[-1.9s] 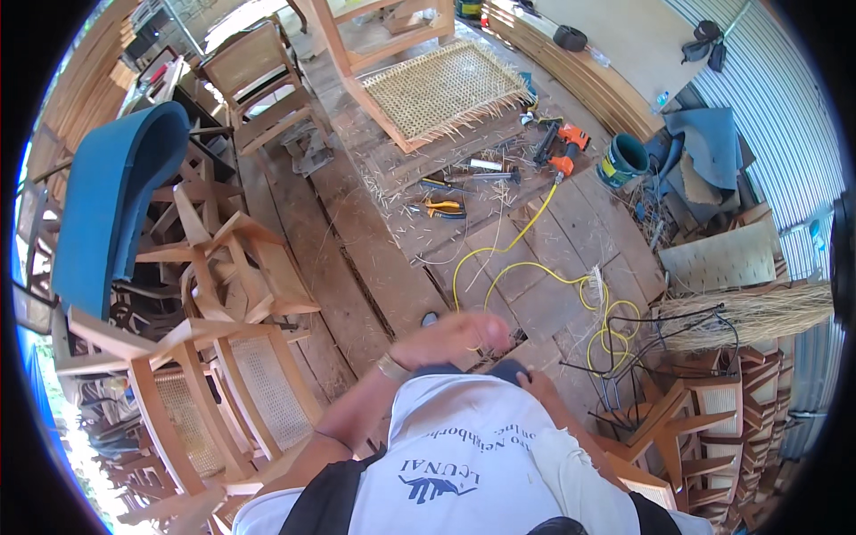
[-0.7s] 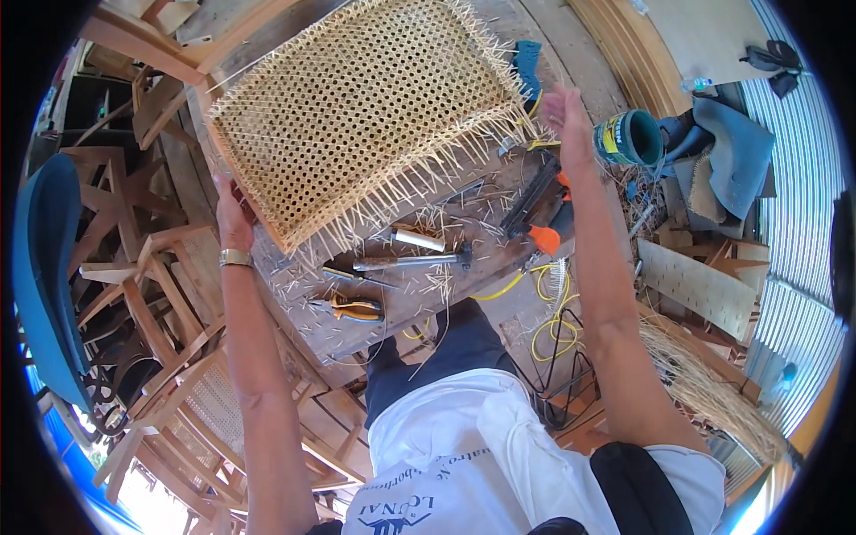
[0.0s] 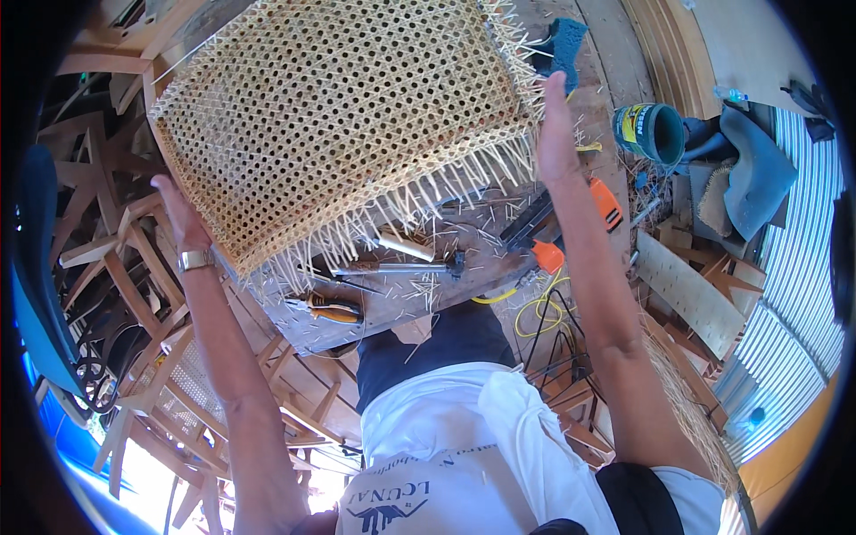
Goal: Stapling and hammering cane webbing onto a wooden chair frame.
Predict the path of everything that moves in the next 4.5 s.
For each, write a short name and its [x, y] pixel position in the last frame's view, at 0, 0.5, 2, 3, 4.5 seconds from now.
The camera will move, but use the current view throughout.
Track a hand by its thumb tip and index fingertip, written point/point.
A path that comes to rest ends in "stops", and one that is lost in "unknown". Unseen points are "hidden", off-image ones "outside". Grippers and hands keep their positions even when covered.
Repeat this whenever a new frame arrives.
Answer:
orange and black pneumatic staple gun: [568, 225] [568, 225] [579, 200] [589, 214] [605, 257]
left hand: [158, 176]/[191, 155] [145, 190]/[169, 175] [171, 150]/[197, 150] [163, 166]/[190, 143] [165, 167]/[191, 145]
right hand: [561, 71]/[525, 66] [639, 203]/[626, 193] [575, 204]/[594, 214] [582, 225]/[596, 219] [601, 256]/[609, 250]

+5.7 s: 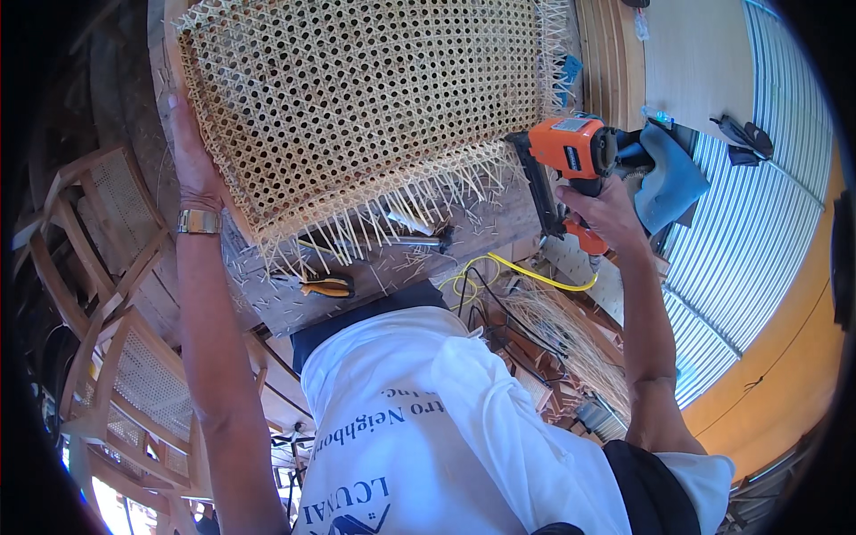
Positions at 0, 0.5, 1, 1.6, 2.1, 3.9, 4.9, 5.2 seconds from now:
orange and black pneumatic staple gun: [568, 167] [567, 162] [564, 163] [564, 167] [566, 177] [591, 226] [603, 207] [581, 226]
left hand: [172, 97]/[188, 80] [174, 99]/[189, 83] [168, 118]/[187, 85] [176, 114]/[191, 82] [185, 92]/[200, 75] [172, 106]/[192, 83] stops
right hand: [560, 194]/[564, 187] [566, 191]/[568, 181] [554, 197]/[555, 185] [554, 197]/[554, 185] [559, 208]/[560, 204] [573, 231]/[575, 229] [594, 206]/[597, 208] [576, 222]/[577, 227]

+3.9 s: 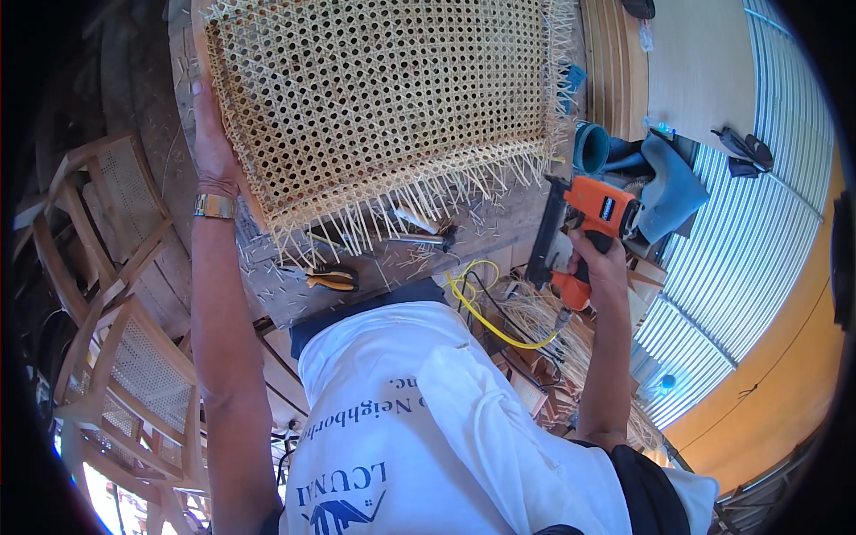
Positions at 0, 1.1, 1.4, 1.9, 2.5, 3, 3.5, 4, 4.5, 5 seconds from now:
orange and black pneumatic staple gun: [588, 227] [601, 209] [579, 228] [601, 209] [539, 227] [527, 218] [524, 212] stops
left hand: [186, 98]/[206, 77] [184, 92]/[204, 76] [184, 92]/[201, 76] [180, 97]/[198, 81] [180, 98]/[203, 81] [187, 85]/[191, 73] stops
right hand: [572, 232]/[574, 230] [592, 208]/[594, 210] [574, 223]/[575, 228] [589, 212]/[590, 214] [545, 219]/[537, 220] [530, 215]/[525, 213] [526, 211]/[522, 207] [527, 211]/[521, 206] [538, 211]/[526, 205] [540, 211]/[525, 205]

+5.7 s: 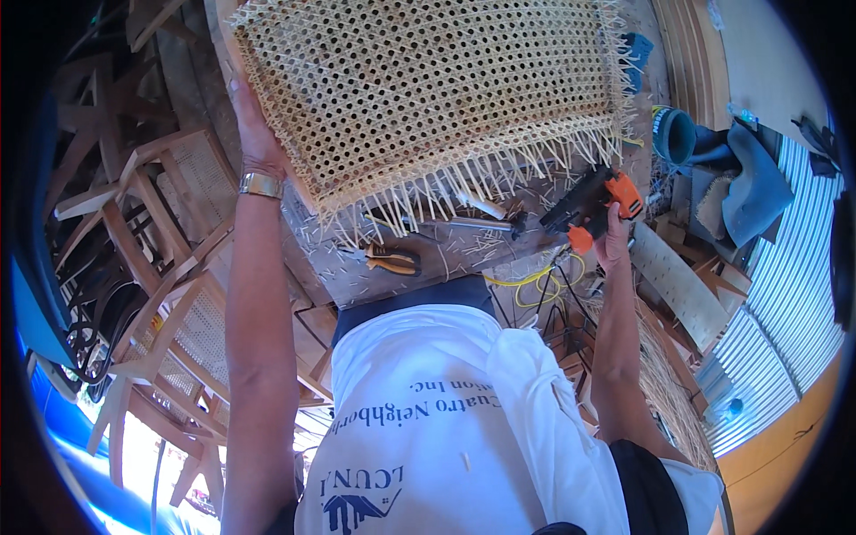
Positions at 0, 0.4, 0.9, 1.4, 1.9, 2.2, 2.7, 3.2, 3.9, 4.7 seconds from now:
orange and black pneumatic staple gun: [599, 205] [601, 205] [600, 204] [600, 205] [601, 204] [602, 205] [607, 210] [608, 239] [595, 212] [585, 222]
left hand: [235, 82]/[253, 66] [235, 78]/[250, 64] [233, 80]/[252, 63] [234, 79]/[252, 60] [234, 79]/[252, 60] [235, 79]/[254, 61] [239, 77]/[255, 64] [244, 80]/[281, 65] [236, 71]/[265, 50] [254, 62]/[262, 80]
right hand: [617, 204]/[606, 197] [617, 204]/[608, 197] [606, 199]/[607, 198] [605, 199]/[609, 197] [605, 199]/[608, 194] [607, 199]/[608, 194] [616, 202]/[612, 206] [611, 228]/[611, 227] [611, 220]/[586, 220] [489, 208]/[489, 213]

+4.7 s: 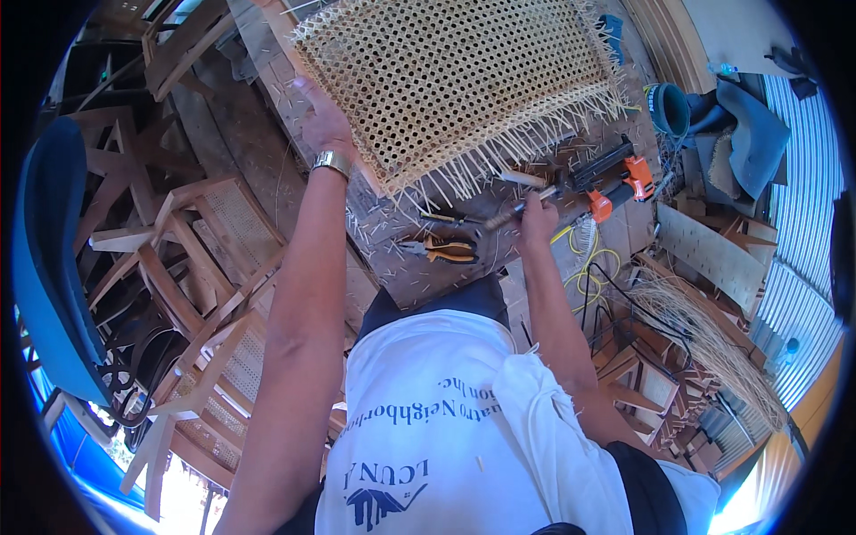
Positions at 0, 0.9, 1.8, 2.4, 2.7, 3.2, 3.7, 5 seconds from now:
metal-handled claw hammer: [527, 205] [489, 176] [504, 160] [485, 155] [478, 167] [474, 166] [461, 176] [435, 190]
left hand: [306, 76]/[307, 101] [308, 74]/[329, 101] [307, 73]/[328, 99] [310, 76]/[332, 101] [313, 74]/[332, 98] [313, 72]/[325, 98] [315, 70]/[327, 99] [315, 71]/[336, 98]
right hand: [525, 195]/[526, 201] [500, 202]/[506, 216] [505, 190]/[507, 202] [499, 183]/[504, 196] [492, 190]/[500, 201] [488, 192]/[496, 206] [482, 198]/[492, 208] [460, 208]/[474, 216]

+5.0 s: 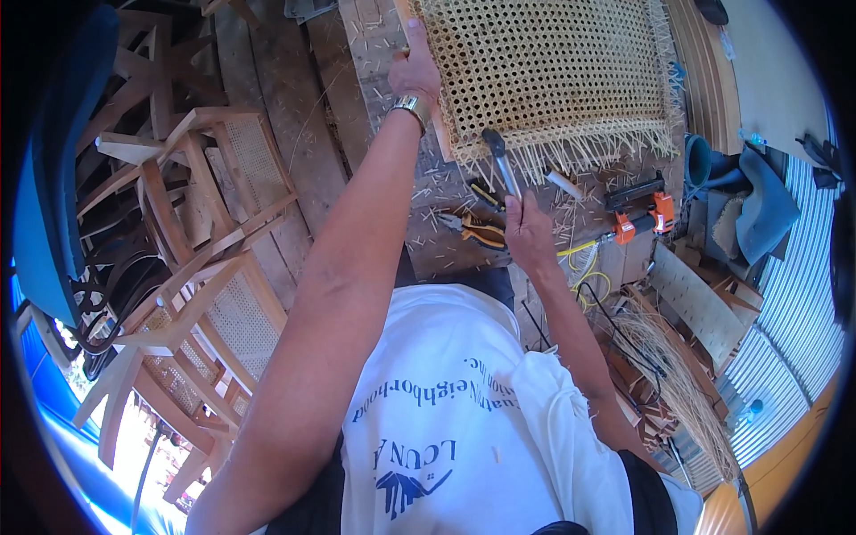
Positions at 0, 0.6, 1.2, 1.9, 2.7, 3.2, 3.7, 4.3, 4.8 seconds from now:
metal-handled claw hammer: [506, 173] [497, 172] [567, 167] [556, 157] [576, 159] [598, 152] [602, 153] [611, 151] [633, 148]
left hand: [414, 22]/[412, 57] [421, 22]/[413, 55] [406, 25]/[404, 56] [400, 24]/[399, 55] [400, 23]/[394, 55] [394, 25]/[392, 59] [400, 24]/[394, 49] [395, 25]/[393, 46] [388, 28]/[389, 40]
right hand: [515, 197]/[522, 208] [508, 200]/[516, 212] [570, 196]/[568, 208] [566, 182]/[567, 194] [581, 182]/[581, 194] [592, 178]/[590, 194] [607, 176]/[606, 192] [619, 172]/[616, 186] [631, 173]/[628, 188]

